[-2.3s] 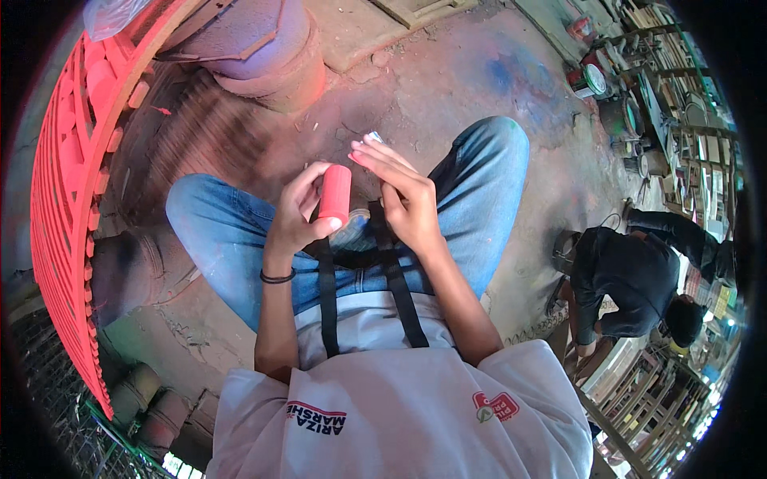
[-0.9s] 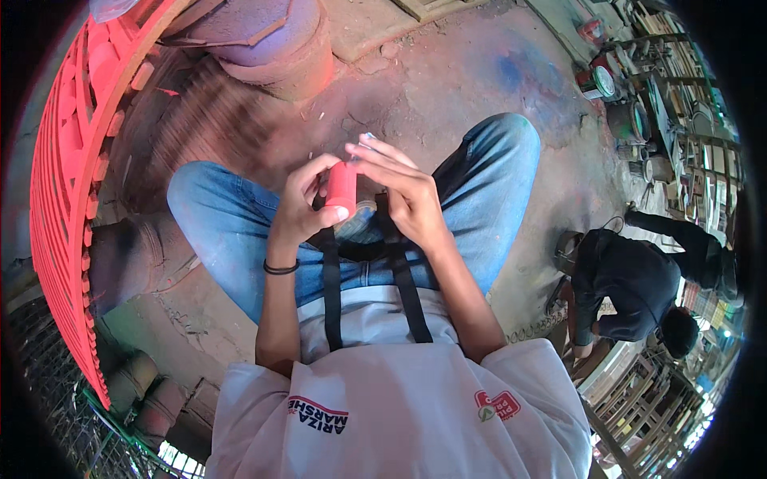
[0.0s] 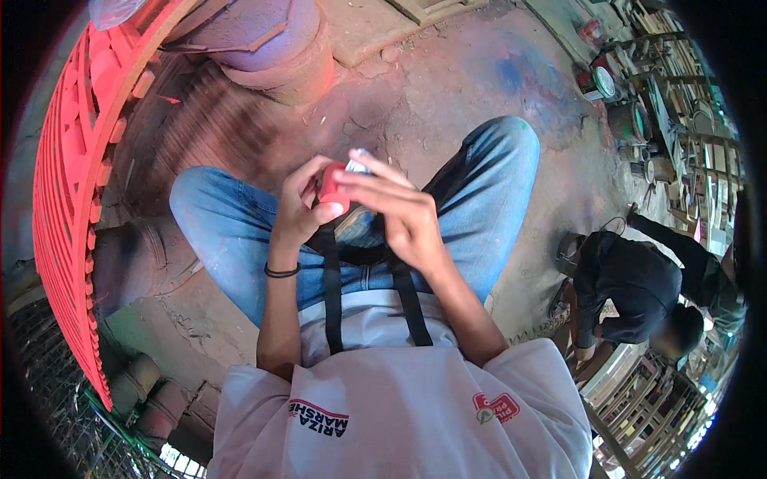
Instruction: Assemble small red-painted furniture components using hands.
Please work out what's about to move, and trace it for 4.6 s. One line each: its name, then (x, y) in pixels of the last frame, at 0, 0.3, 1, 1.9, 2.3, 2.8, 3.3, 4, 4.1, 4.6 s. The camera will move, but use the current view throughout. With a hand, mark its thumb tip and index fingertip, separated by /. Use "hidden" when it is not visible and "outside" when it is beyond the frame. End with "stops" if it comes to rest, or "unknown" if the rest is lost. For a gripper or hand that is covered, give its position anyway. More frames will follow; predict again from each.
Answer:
small red cylinder: (333, 188) (334, 185) (330, 185) (349, 187) (353, 177) (340, 182) (348, 190) (352, 176) (352, 171) (340, 168)
small folded sandpaper piece: (357, 165) (354, 160) hidden (369, 146) (371, 138) (369, 159) (365, 158) (371, 148) (372, 146) (377, 138)
left hand: (344, 204)/(344, 171) (342, 204)/(342, 167) (328, 209)/(348, 166) (360, 216)/(351, 157) (364, 204)/(348, 152) (354, 208)/(343, 169) (354, 212)/(339, 184) (360, 208)/(357, 150) (362, 200)/(355, 142) (347, 172)/(350, 151)
right hand: (387, 206)/(347, 187) (384, 197)/(347, 172) (395, 178)/(365, 145) (395, 181)/(361, 155) (395, 179)/(362, 147) (390, 197)/(352, 179) (388, 202)/(349, 186) (400, 183)/(370, 151) (398, 187)/(368, 153) (391, 184)/(361, 147)

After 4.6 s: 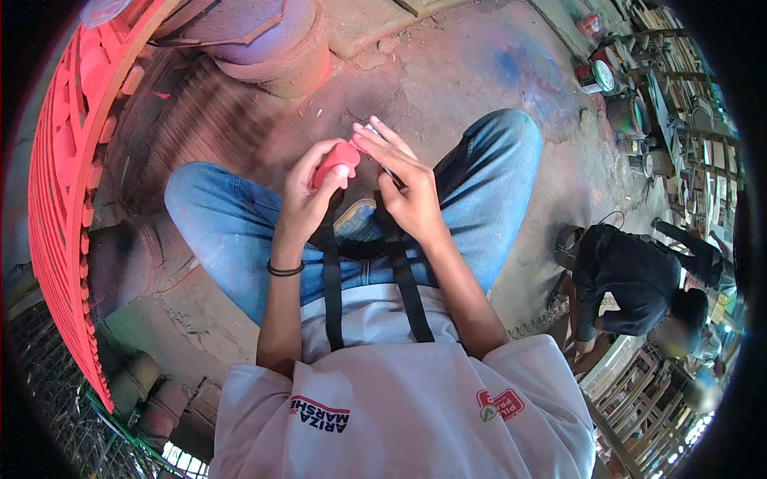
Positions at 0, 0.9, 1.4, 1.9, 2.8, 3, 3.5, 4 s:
left hand: (343, 166)/(346, 145) (356, 181)/(351, 167) (353, 177)/(345, 162) (353, 176)/(345, 160) (346, 160)/(336, 149) (344, 158)/(337, 149) (333, 152)/(347, 155) (331, 152)/(343, 154)
right hand: (388, 177)/(357, 140) (390, 175)/(356, 157) (388, 177)/(351, 162) (387, 176)/(350, 149) (376, 180)/(345, 152) (378, 179)/(346, 153) (384, 172)/(356, 141) (382, 176)/(350, 145)

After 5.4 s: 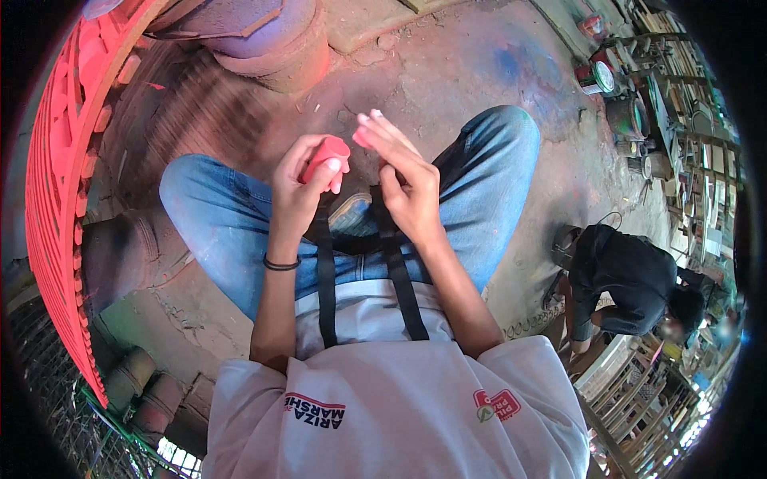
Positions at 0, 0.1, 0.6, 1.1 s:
small folded sandpaper piece: (368, 124) (368, 124) (353, 139) (357, 139)
right hand: (390, 165)/(362, 134) (386, 167)/(355, 140) (375, 177)/(339, 153) (379, 177)/(345, 147)

